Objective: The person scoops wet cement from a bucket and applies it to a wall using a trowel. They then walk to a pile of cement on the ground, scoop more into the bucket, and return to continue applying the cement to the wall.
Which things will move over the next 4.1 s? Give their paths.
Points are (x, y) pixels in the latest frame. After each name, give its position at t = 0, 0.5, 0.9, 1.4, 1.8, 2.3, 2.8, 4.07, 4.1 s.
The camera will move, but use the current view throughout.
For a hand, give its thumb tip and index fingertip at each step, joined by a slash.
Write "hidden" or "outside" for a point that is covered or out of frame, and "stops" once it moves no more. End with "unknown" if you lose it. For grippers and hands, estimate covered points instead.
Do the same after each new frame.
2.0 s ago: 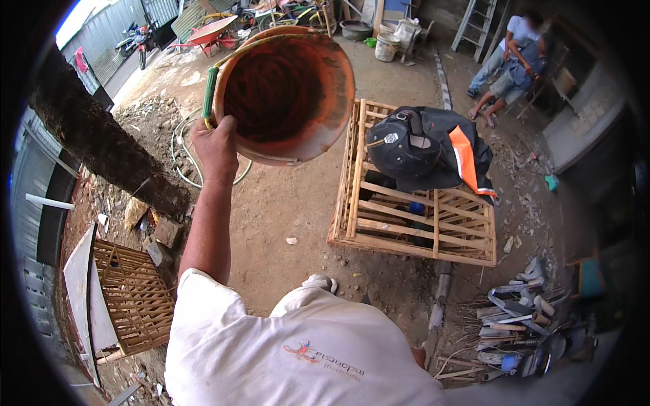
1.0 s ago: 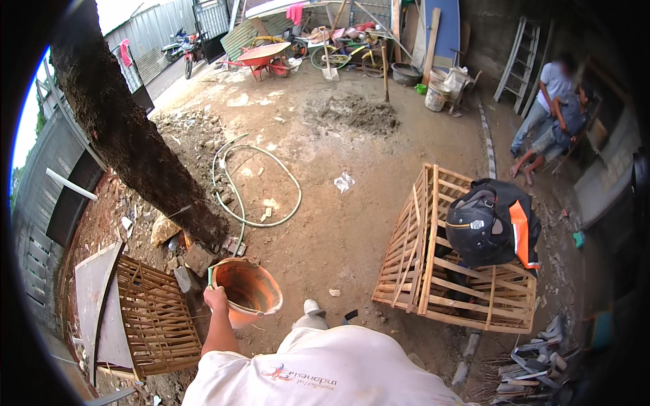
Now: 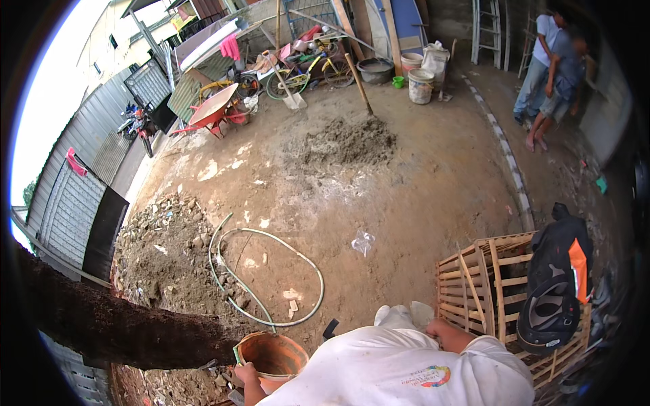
orange plastic bucket: (272, 360) (266, 282) (284, 186) (325, 162) (341, 169) (334, 167) (335, 163) (294, 126) (298, 123)
metal trowel with pale handle: (421, 316) (405, 229) (406, 224) (385, 187) (380, 176) (366, 162) (371, 156) (385, 133) (384, 129)
left hand: (249, 365)/(246, 364) (241, 282)/(239, 283) (265, 187)/(265, 187) (309, 161)/(307, 160) (326, 170)/(325, 169) (318, 167)/(316, 166) (322, 165)/(322, 165) (289, 125)/(287, 124) (294, 121)/(292, 120)
right hand: (427, 332)/(432, 327) (406, 250)/(414, 247) (401, 245)/(410, 243) (387, 197)/(395, 197) (376, 184)/(384, 185) (360, 167)/(367, 169) (367, 165)/(372, 162) (383, 146)/(388, 147) (383, 142)/(387, 142)

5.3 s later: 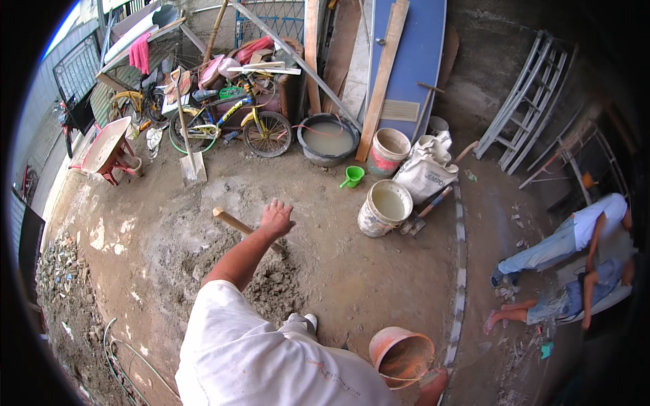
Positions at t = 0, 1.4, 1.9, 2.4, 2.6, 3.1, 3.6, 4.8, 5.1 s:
orange plastic bucket: (401, 356) (392, 204) (340, 204) (310, 182) (302, 174) (275, 176) (276, 211) (295, 213) (293, 212)
metal trowel with pale handle: hidden (422, 166) (355, 156) (304, 142) (292, 137) (256, 168) (265, 161) (252, 205) (252, 212)
hoe with wooden handle: (245, 228) (224, 246) (188, 262) (189, 257) (191, 244) stops
left hand: (295, 228)/(291, 212) (192, 261)/(194, 255) (168, 282)/(166, 283) (170, 269)/(169, 273) (187, 252)/(179, 247) (293, 177)/(280, 178) (276, 197)/(277, 200) (315, 214)/(320, 220) (313, 217)/(316, 219)
right hand: (441, 370)/(440, 372) (422, 191)/(423, 186) (364, 179)/(364, 175) (321, 165)/(320, 160) (309, 160)/(306, 155) (281, 172)/(276, 173) (288, 155)/(283, 153) (268, 203)/(265, 202) (269, 204)/(265, 204)

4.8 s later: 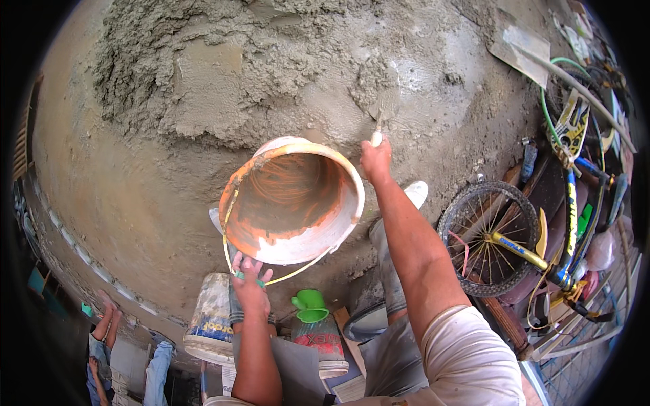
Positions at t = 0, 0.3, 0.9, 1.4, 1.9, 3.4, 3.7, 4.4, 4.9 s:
orange plastic bucket: (291, 203) (288, 207) (258, 208) (249, 202) (233, 213) stops
metal trowel with pale handle: (380, 107) (362, 98) (306, 82) (271, 182) (294, 106) (287, 48) (298, 48) (348, 107) (270, 62)
left hand: (245, 264)/(238, 256) (236, 262)/(237, 256) (208, 268)/(214, 259) (206, 257)/(213, 252) (192, 268)/(199, 261) (190, 265)/(196, 260) stops
right hand: (362, 144)/(370, 139) (355, 148)/(362, 138) (318, 127)/(327, 111) (343, 206)/(335, 184) (311, 147)/(315, 141) (295, 80)/(303, 69) (311, 94)/(319, 74) (355, 162)/(364, 149) (278, 94)/(281, 89)

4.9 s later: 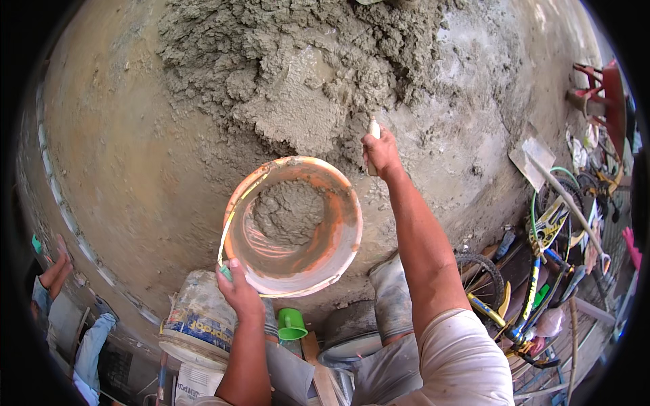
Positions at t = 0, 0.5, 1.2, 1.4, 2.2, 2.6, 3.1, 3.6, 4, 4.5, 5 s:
metal trowel with pale handle: (370, 107) (322, 198) (344, 129) (338, 107) (346, 189) (352, 141) (329, 101) (355, 113) (361, 90) (343, 85) (348, 114)
right hand: (365, 137)/(367, 134) (380, 230)/(381, 217) (347, 162)/(349, 158) (337, 145)/(339, 141) (383, 242)/(386, 226) (356, 180)/(361, 170) (347, 163)/(349, 153) (398, 168)/(402, 158) (374, 126)/(376, 119) (369, 121)/(371, 119) (350, 154)/(357, 140)

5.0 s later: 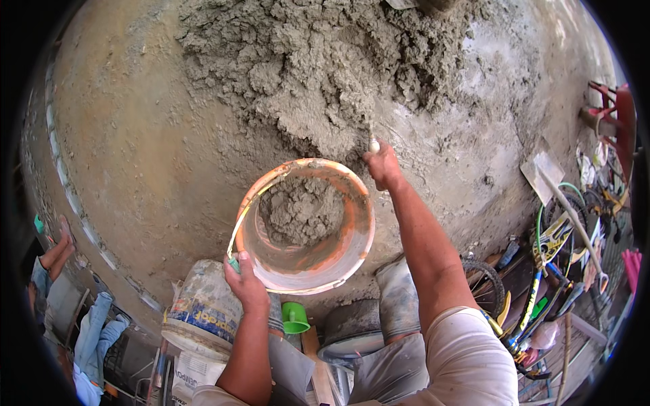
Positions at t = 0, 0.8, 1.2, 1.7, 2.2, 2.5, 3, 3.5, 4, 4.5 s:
metal trowel with pale handle: (366, 117) (332, 197) (415, 182) (354, 152) (349, 190) (394, 155) (405, 93) (384, 83) (363, 118) (357, 99)
left hand: (239, 253)/(243, 256) (237, 252)/(241, 255) (229, 254)/(232, 256) (226, 257)/(228, 257) (233, 253)/(236, 256) (234, 255)/(236, 256) (234, 255)/(236, 256) (233, 254)/(235, 255) (233, 255)/(235, 258) (238, 253)/(241, 256)
right hand: (366, 157)/(373, 143) (375, 237)/(377, 219) (407, 232)/(416, 220) (352, 189)/(356, 174) (379, 244)/(383, 228) (409, 219)/(415, 209) (411, 123)/(412, 122) (400, 122)/(400, 119) (364, 150)/(371, 137) (368, 153)/(370, 145)

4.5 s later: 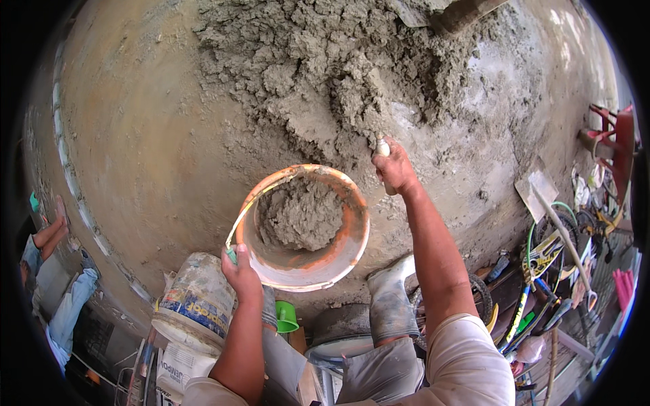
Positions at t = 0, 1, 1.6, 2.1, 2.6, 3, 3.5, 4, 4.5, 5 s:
orange plastic bucket: (302, 227) (288, 241) (170, 300) (100, 305) (105, 306) (99, 279) (57, 230) (40, 183) (38, 190) (28, 188)
metal trowel with pale handle: (369, 107) (433, 278) (474, 291) (531, 269) hidden hidden hidden hidden hidden hidden
left hand: (240, 245)/(242, 248) (286, 255)/(281, 251) (161, 306)/(171, 292) (100, 310)/(107, 299) (111, 318)/(118, 314) (106, 290)/(111, 287) (57, 233)/(63, 232) (38, 184)/(43, 184) (34, 188)/(39, 191) unknown
right hand: (374, 160)/(376, 152) (435, 326)/(445, 315) (463, 344)/(472, 322) (446, 354)/(498, 218) unknown

